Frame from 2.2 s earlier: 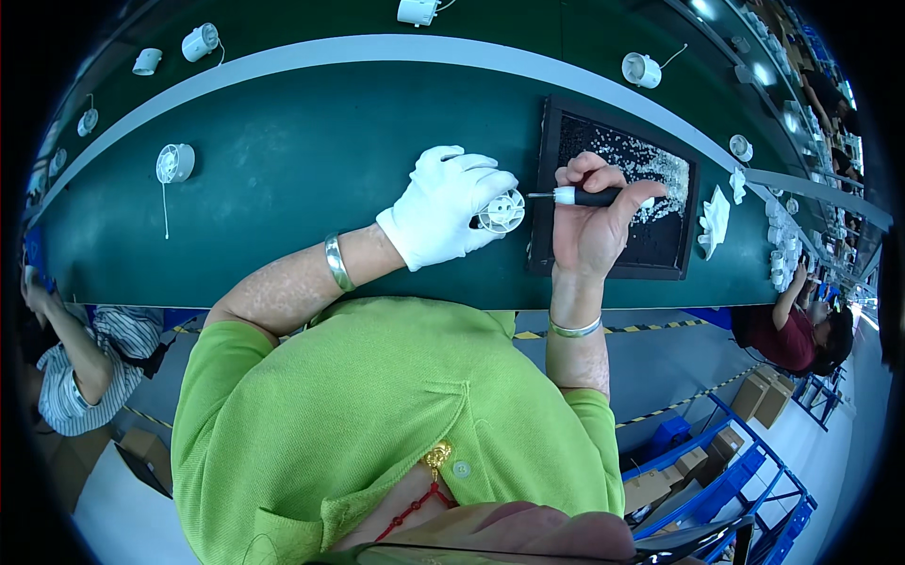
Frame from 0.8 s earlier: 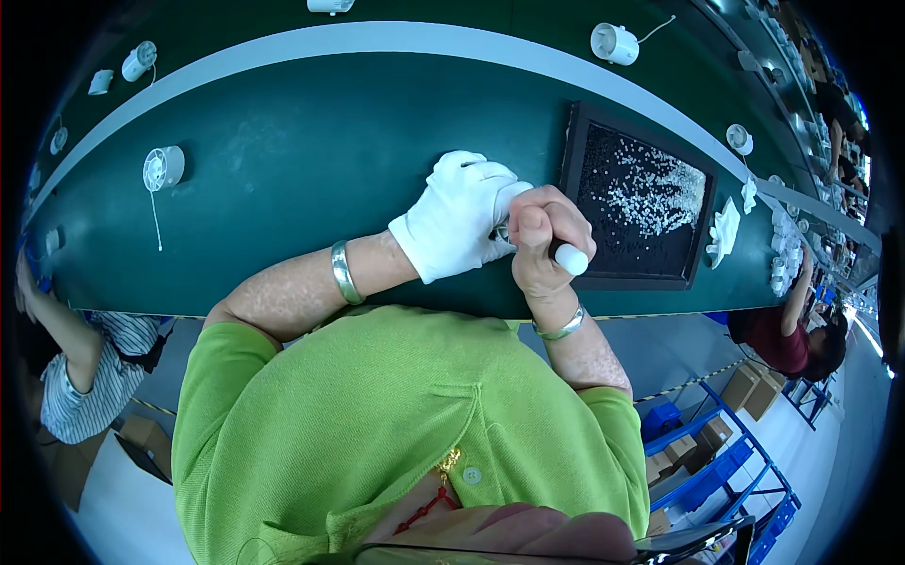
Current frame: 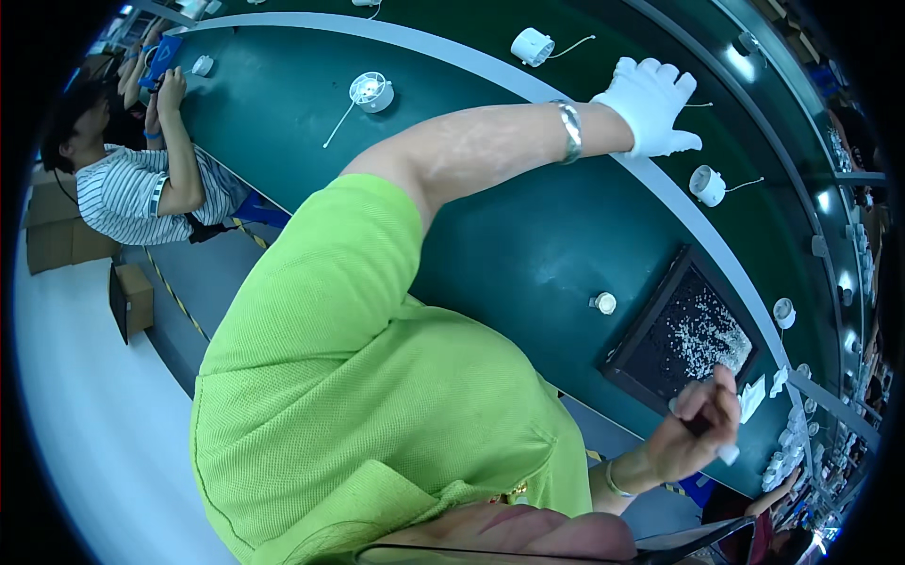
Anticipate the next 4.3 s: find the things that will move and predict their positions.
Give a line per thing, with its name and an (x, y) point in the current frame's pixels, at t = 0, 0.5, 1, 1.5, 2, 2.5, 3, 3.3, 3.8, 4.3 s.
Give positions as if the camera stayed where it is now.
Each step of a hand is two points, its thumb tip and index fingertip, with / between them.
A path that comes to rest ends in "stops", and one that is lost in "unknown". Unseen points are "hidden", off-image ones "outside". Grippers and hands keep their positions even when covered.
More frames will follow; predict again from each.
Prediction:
black and white screwdriver: (703, 428) (696, 434) (691, 438) (692, 428) (691, 422) (689, 423) (694, 421) (698, 427) (678, 334) (672, 328)
white round housing with wire: (654, 179) (657, 79) stops
white round housing with wire: (371, 92) (387, 84) (498, 185) (580, 284) (583, 285) (591, 292) (594, 294) (604, 301) (611, 306) (614, 307)
left hand: (691, 136)/(678, 95) (409, 98)/(378, 64) (522, 227)/(527, 161) (581, 319)/(620, 280) (580, 317)/(624, 280) (582, 320)/(629, 283) (583, 315)/(624, 278) (586, 321)/(623, 286) (592, 328)/(628, 293) (597, 323)/(628, 291)
right hand: (728, 443)/(725, 391) outside (720, 476)/(689, 421) (713, 419)/(692, 409) (711, 408)/(690, 403) (708, 409)/(693, 404) (715, 408)/(691, 403) (721, 422)/(700, 412) (730, 347)/(688, 338) (721, 331)/(682, 324)

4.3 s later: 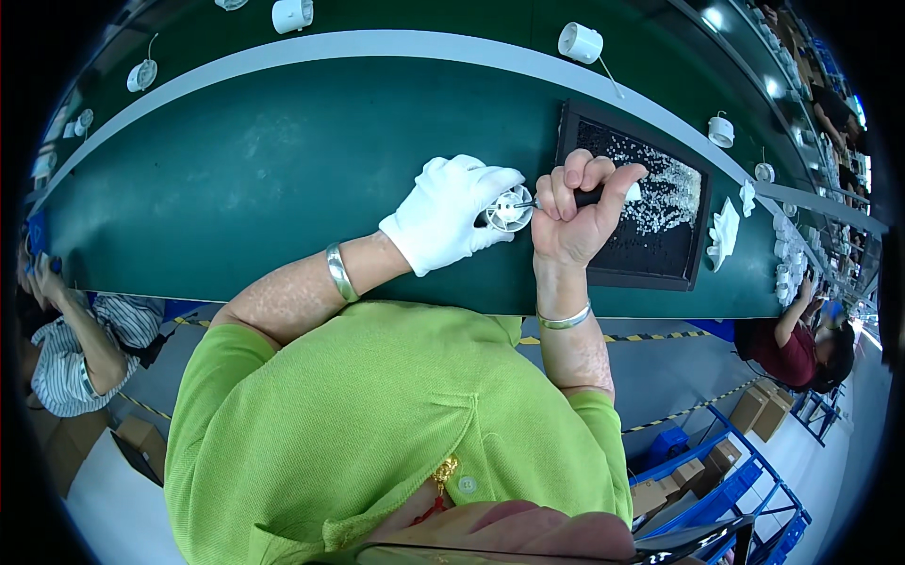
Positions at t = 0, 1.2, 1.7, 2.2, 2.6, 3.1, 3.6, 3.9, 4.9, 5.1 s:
black and white screwdriver: (583, 198) (551, 221) (545, 205) (695, 278) (680, 286) (657, 262) (654, 263) (654, 262) (659, 259) (662, 260)
white round housing with wire: (508, 208) (506, 213) (503, 205) outside outside stops
left hand: (503, 233)/(515, 183) (509, 228)/(523, 192) (498, 223)/(517, 186) outside outside (484, 130)/(484, 98) (488, 133)/(488, 105) stops
right hand: (646, 174)/(592, 188) (529, 200)/(528, 218) (519, 164)/(518, 189) (737, 307)/(691, 267) (701, 272)/(676, 268) (662, 238)/(648, 243) (657, 238)/(647, 245) (657, 237)/(647, 242) (667, 234)/(654, 237) (675, 239)/(658, 240)

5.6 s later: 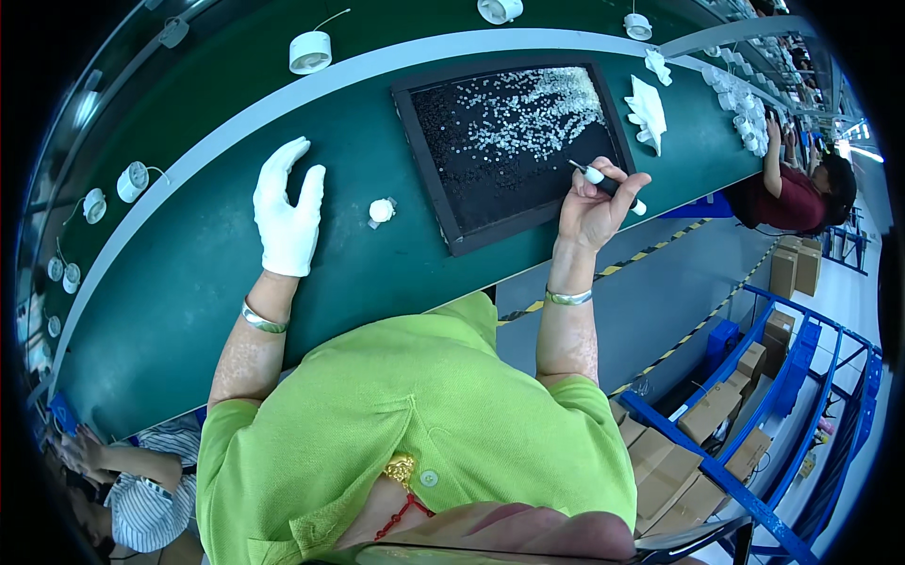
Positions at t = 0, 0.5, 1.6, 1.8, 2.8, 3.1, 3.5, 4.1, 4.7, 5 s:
black and white screwdriver: (611, 188) (613, 179) (619, 134) (610, 128) (603, 146) (622, 156) (603, 132) (464, 90) (296, 42) (292, 45)
left hand: (316, 173)/(304, 148) (311, 170)/(298, 146) (306, 164)/(293, 143) (298, 164)/(287, 142) (304, 152)/(313, 132) (307, 147)/(312, 129) (443, 150)/(451, 137) (453, 66)/(465, 84) (281, 22)/(290, 21) (278, 30)/(285, 27)
right hand: (652, 185)/(608, 173) (653, 176)/(614, 165) (639, 131)/(616, 121) (633, 123)/(608, 114) (645, 143)/(610, 140) (661, 155)/(627, 147) (605, 145)/(596, 105) (628, 143)/(662, 115) (680, 46)/(682, 43) (680, 46)/(680, 41)

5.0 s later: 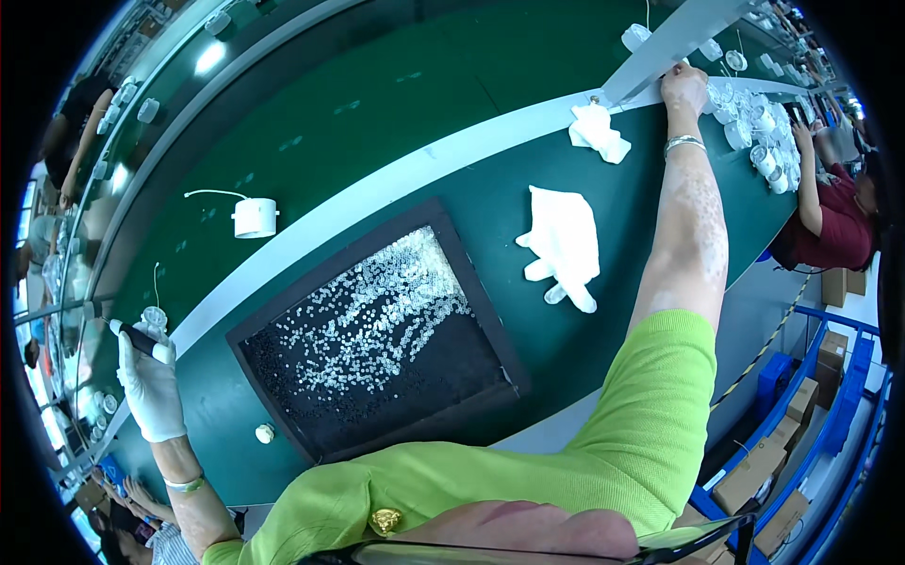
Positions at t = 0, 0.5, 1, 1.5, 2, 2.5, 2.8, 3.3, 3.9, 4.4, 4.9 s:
black and white screwdriver: (140, 339) (149, 352) (139, 399) (205, 444) (234, 460) (185, 407) (190, 398) (240, 411) (350, 407) (544, 339) (536, 294)
white round housing with wire: hidden (681, 144) (510, 66) (352, 156) stops
white round housing with wire: (636, 38) (636, 38) (636, 38) (636, 38) (636, 38) (636, 38) (636, 38) (636, 38) (636, 38) (508, 61) (411, 74)
small crumpled white cloth: (598, 133) (598, 133) (598, 133) (598, 133) (598, 133) (561, 105) (580, 23) (630, 208) stops
left hand: (122, 340)/(129, 322) (130, 357)/(132, 329) (123, 403)/(129, 372) (185, 441)/(206, 434) (216, 457)/(236, 441) (170, 401)/(191, 397) (173, 395)/(194, 390) (229, 408)/(249, 406) (318, 401)/(330, 383) (511, 90)/(472, 43) (403, 142)/(376, 78)
right hand: (669, 61)/(667, 53) (685, 141)/(678, 125) (506, 93)/(502, 82) (274, 471)/(205, 472) (252, 469)/(193, 460) (566, 118)/(564, 89) (590, 46)/(580, 25) (438, 360)/(398, 327) (344, 446)/(354, 371) (535, 369)/(570, 307) (562, 316)/(536, 259)

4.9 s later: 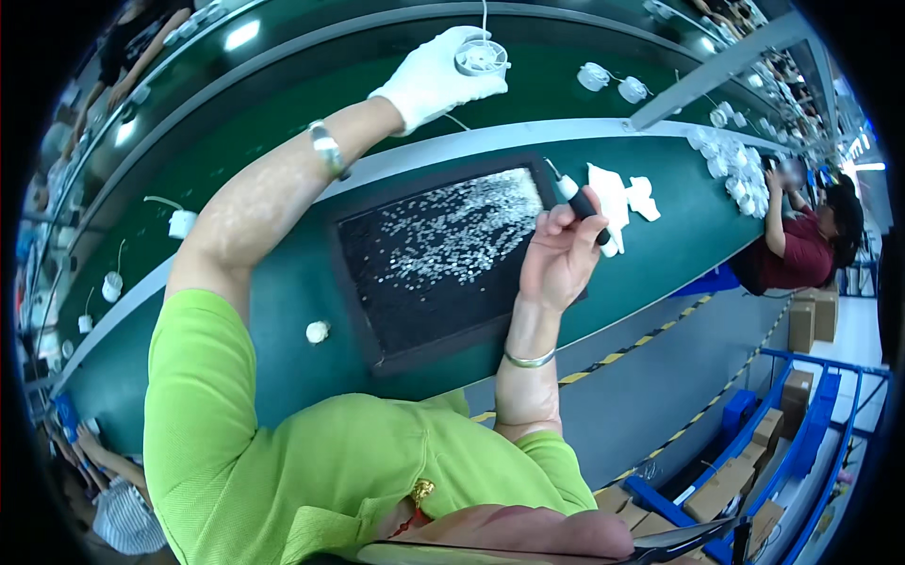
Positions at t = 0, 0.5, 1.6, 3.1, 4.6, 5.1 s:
black and white screwdriver: (584, 212) (476, 218) (342, 308) (439, 282) (447, 294) (452, 290)
white round housing with wire: (481, 59) (247, 341) (338, 320) (221, 300) (123, 265) (123, 265)
left hand: (491, 91)/(475, 45) (279, 348)/(255, 307) (353, 332)/(335, 295) (267, 287)/(242, 240) (263, 239)/(262, 217) (263, 238)/(261, 215)
right hand: (606, 225)/(583, 188) (516, 210)/(467, 192) (367, 273)/(343, 297) (503, 284)/(421, 269) (428, 274)/(434, 278) (431, 273)/(435, 277)

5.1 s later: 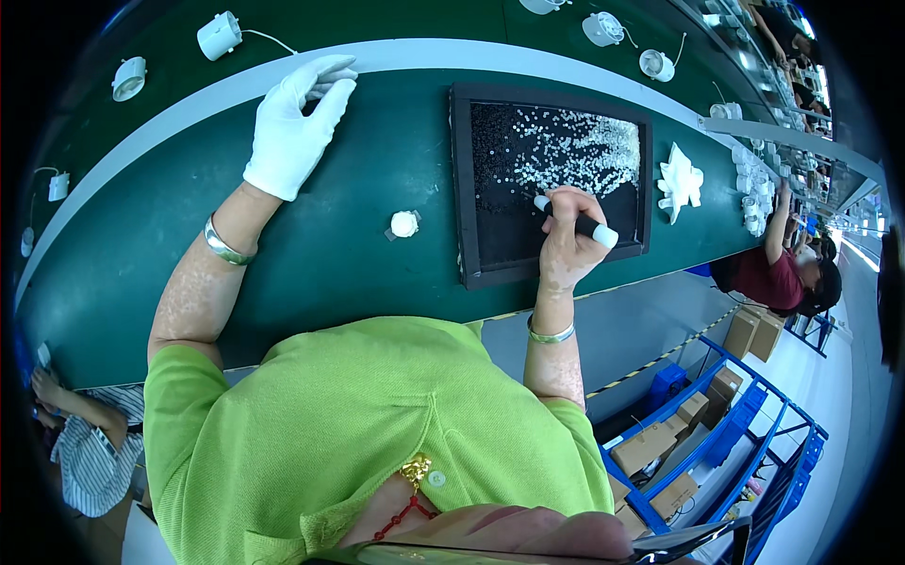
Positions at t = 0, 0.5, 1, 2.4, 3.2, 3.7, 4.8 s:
black and white screwdriver: (574, 219) (606, 223) (596, 222) (518, 198) (448, 255) (587, 224) (568, 223)
white round housing with wire: (542, 3) hidden hidden (420, 231) (408, 235) (372, 160) (171, 37)
left hand: (351, 87)/(355, 59) (517, 7)/outside (510, 5)/outside (423, 256)/(436, 198) (423, 255)/(435, 209) (385, 178)/(379, 106) (362, 3)/outside
right hand: (558, 195)/(556, 199) (640, 221)/(593, 201) (612, 202)/(584, 199) (610, 172)/(531, 187) (409, 235)/(429, 244) (665, 232)/(571, 212) (563, 194)/(551, 201)

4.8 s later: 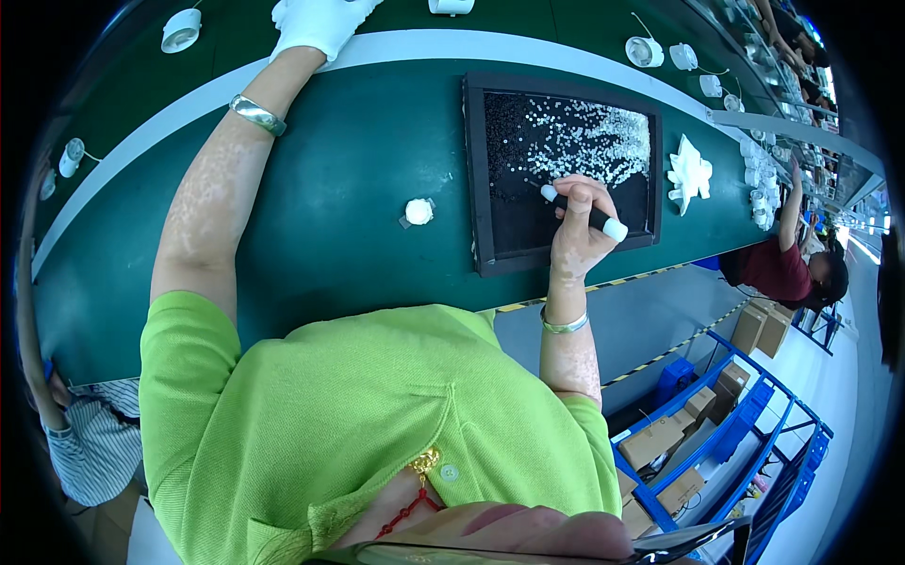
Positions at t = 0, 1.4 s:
left hand: outside (393, 190)/(387, 114)

